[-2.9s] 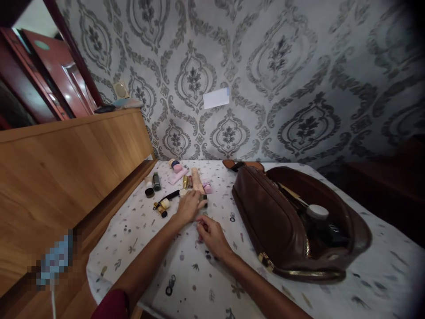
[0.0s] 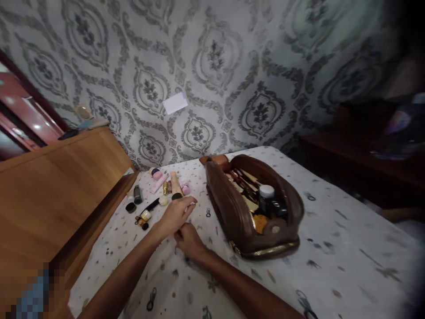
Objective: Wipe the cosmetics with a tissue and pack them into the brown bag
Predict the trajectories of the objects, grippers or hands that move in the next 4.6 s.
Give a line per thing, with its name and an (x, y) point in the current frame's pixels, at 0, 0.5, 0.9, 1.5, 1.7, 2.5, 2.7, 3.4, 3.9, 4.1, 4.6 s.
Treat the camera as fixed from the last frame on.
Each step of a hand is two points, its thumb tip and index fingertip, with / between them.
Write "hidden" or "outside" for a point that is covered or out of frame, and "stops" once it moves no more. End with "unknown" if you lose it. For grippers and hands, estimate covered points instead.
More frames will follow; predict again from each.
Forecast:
cream jar with blue lid: (153, 172) (153, 172) (156, 171) (153, 167) (166, 183) (178, 218) (181, 229) (177, 227) stops
white tissue: hidden hidden hidden hidden hidden hidden hidden (171, 216) (168, 231) (168, 230) hidden
left hand: (194, 205)/(201, 205) (155, 177)/(152, 174) (158, 171)/(154, 169) (151, 163)/(151, 167) (162, 178)/(163, 182) (188, 219)/(193, 218) (183, 208)/(187, 212) (179, 233)/(175, 209) (178, 233)/(173, 223) (176, 230)/(169, 233) (177, 237)/(172, 238)
right hand: (176, 232)/(170, 234) (176, 232)/(171, 235) (176, 232)/(173, 235) (175, 229)/(172, 230) (176, 222)/(182, 208) (177, 235)/(175, 230) (174, 237)/(178, 223) (175, 235)/(177, 224) (176, 234)/(175, 217) (177, 231)/(178, 214) (181, 234)/(183, 221)

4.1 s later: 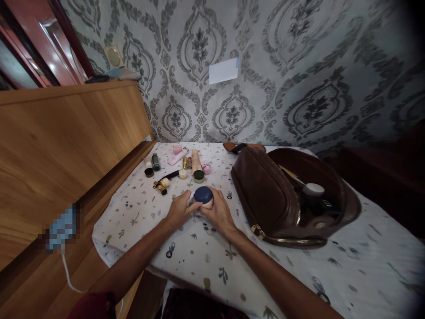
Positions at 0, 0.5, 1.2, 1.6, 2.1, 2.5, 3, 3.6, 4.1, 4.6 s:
cream jar with blue lid: (204, 197) (203, 199) (199, 203) (193, 205) (191, 206) (190, 209) (192, 203) (191, 210) (182, 214) (192, 199)
white tissue: (191, 200) hidden hidden (186, 206) (180, 208) (175, 211) (181, 206) (182, 207) (174, 217) hidden
left hand: (200, 201)/(191, 202) (204, 208)/(196, 208) (196, 192)/(195, 197) (190, 187)/(184, 193) unknown
right hand: (200, 203)/(203, 188) (202, 207)/(205, 196) (201, 210)/(194, 193) (201, 212)/(190, 196) (190, 216)/(191, 193) (192, 215)/(189, 196) (191, 212)/(192, 190) (194, 216)/(186, 197) (192, 221)/(180, 207) (196, 204)/(193, 194)

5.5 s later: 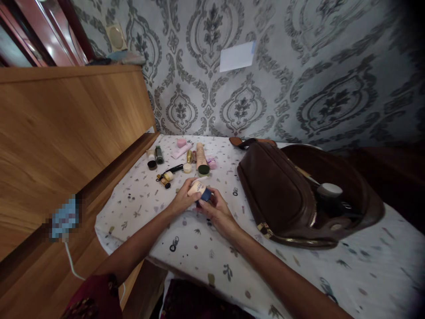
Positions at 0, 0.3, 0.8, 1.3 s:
cream jar with blue lid: (201, 192) (207, 188) (211, 185) (207, 194)
left hand: (201, 193)/(200, 179) (203, 201)/(202, 175) (201, 193)/(201, 193) (198, 193)/(199, 191)
right hand: (200, 199)/(204, 190) (209, 193)/(212, 186) (207, 193)/(216, 183) (202, 201)/(208, 189)

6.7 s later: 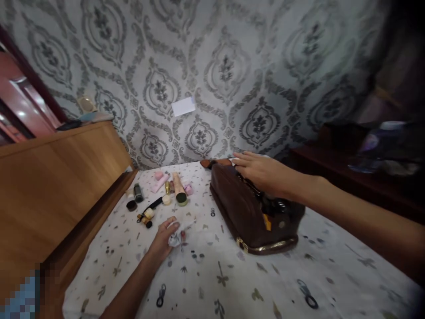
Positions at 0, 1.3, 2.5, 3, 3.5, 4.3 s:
pink tube with silver cap: (160, 183) (159, 182) (171, 238) (179, 238) (181, 238) (175, 239)
white tissue: (175, 239) hidden (153, 242) (173, 235) (179, 230) (159, 233)
left hand: (180, 223)/(175, 223) (160, 188)/(155, 187) (157, 252)/(157, 226) (172, 241)/(173, 231) (177, 233)/(178, 237) (162, 236)/(164, 227)
right hand: (237, 175)/(224, 177) (176, 227)/(170, 228) (189, 242)/(183, 231) (190, 242)/(188, 235) (189, 243)/(189, 238) (186, 243)/(187, 236)

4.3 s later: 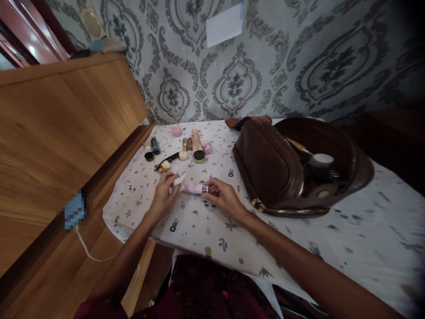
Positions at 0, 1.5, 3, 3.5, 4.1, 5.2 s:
pink tube with silver cap: (195, 188) (201, 189) (190, 192) (194, 195) (189, 195) (188, 196)
white tissue: (178, 182) (198, 188) (170, 194) (207, 193) (171, 194) (171, 187)
left hand: (180, 185)/(182, 178) (197, 192)/(200, 185) (169, 198)/(173, 190) (204, 196)/(205, 186) (170, 191)/(174, 188) (173, 189)/(174, 184)

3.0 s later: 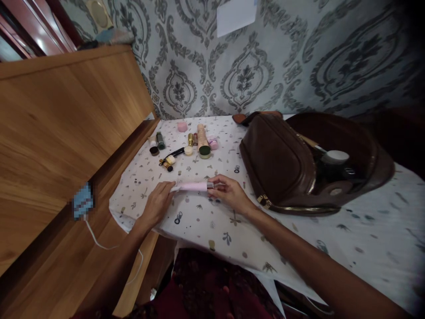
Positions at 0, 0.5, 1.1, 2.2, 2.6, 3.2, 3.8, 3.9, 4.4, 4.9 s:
pink tube with silver cap: (195, 186) (199, 189) (194, 190) (193, 190) (196, 195) (201, 187) (217, 203) (216, 203) (207, 191) (223, 173)
white tissue: (175, 188) (212, 187) (176, 188) (177, 180) (180, 187) (185, 198) (208, 176) hidden hidden hidden
left hand: (174, 192)/(178, 184) (209, 190)/(210, 181) (176, 185)/(179, 182) (178, 183)/(180, 178) (186, 195)/(189, 193) (186, 201)/(190, 194) (204, 182)/(209, 174) (208, 182)/(206, 179) (196, 160)/(199, 176) (221, 186)/(221, 174)
right hand: (208, 191)/(209, 184) (207, 192)/(209, 184) (206, 190)/(208, 186) (206, 192)/(204, 184) (207, 195)/(207, 193) (208, 187)/(208, 181) (207, 193)/(205, 191) (205, 198)/(205, 195) (203, 199)/(204, 196) (216, 177)/(217, 176)

